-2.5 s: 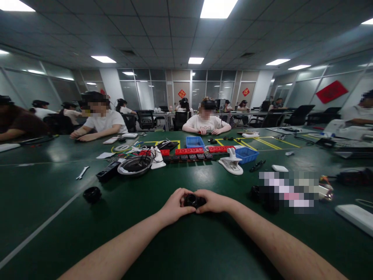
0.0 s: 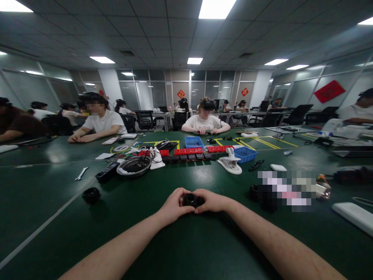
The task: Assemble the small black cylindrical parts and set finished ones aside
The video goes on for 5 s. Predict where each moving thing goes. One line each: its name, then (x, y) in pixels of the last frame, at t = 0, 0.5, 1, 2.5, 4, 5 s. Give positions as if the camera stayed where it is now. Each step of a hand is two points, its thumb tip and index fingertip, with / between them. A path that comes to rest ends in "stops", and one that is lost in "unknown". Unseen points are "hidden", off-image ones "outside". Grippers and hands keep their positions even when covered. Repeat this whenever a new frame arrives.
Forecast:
black cylindrical plastic fitting: (191, 201) (191, 201) (190, 200) (190, 200) (196, 207) (194, 205)
left hand: (193, 209)/(191, 196) (194, 209)/(191, 196) (193, 207)/(190, 196) (193, 206)/(190, 195) (198, 217)/(199, 201) (197, 216)/(195, 201)
right hand: (196, 214)/(190, 203) (196, 211)/(193, 204) (187, 213)/(193, 200) (189, 216)/(192, 198) (203, 219)/(195, 208) (199, 221)/(193, 205)

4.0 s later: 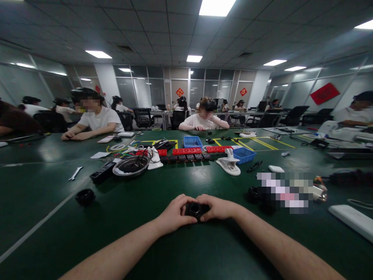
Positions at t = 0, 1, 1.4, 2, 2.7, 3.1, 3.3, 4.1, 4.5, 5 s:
right hand: (202, 222)/(193, 211) (198, 225)/(192, 207) (199, 220)/(195, 212) (191, 224)/(193, 205) (195, 222)/(195, 211) (188, 222)/(193, 205) (197, 225)/(190, 208) (192, 221)/(197, 208) (194, 226)/(191, 205) (199, 222)/(198, 212)

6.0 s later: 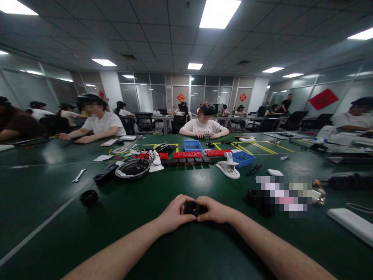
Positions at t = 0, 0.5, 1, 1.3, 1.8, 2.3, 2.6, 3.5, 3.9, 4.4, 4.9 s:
right hand: (198, 222)/(194, 212) (192, 223)/(197, 210) (195, 224)/(191, 206) (198, 219)/(192, 209) (190, 222)/(196, 209) (198, 223)/(193, 211) (197, 221)/(193, 212) (190, 228)/(194, 207) (196, 223)/(194, 213) (190, 222)/(195, 209) (198, 223)/(193, 213)

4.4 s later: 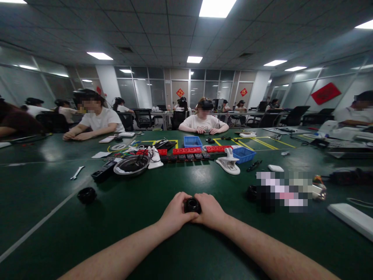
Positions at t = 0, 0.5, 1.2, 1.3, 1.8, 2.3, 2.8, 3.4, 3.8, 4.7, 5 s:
right hand: (190, 219)/(195, 206) (198, 220)/(193, 210) (190, 218)/(196, 206) (190, 215)/(196, 205) (198, 217)/(194, 209) (189, 221)/(196, 206) (198, 219)/(193, 209) (189, 222)/(195, 206) (196, 226)/(192, 206) (189, 223)/(195, 205) (197, 221)/(193, 210)

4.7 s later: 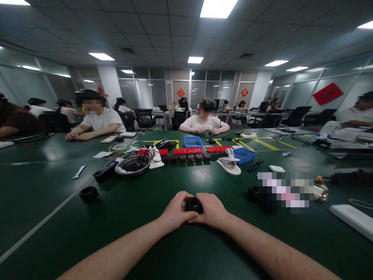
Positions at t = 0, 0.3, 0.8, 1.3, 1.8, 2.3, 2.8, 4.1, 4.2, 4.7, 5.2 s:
right hand: (189, 222)/(196, 205) (198, 221)/(194, 210) (198, 218)/(195, 210) (194, 228)/(195, 205) (199, 219)/(195, 210) (193, 219)/(197, 207) (198, 222)/(194, 206) (198, 220)/(194, 206) (199, 218)/(194, 208) (197, 220)/(198, 207) (197, 224)/(196, 198)

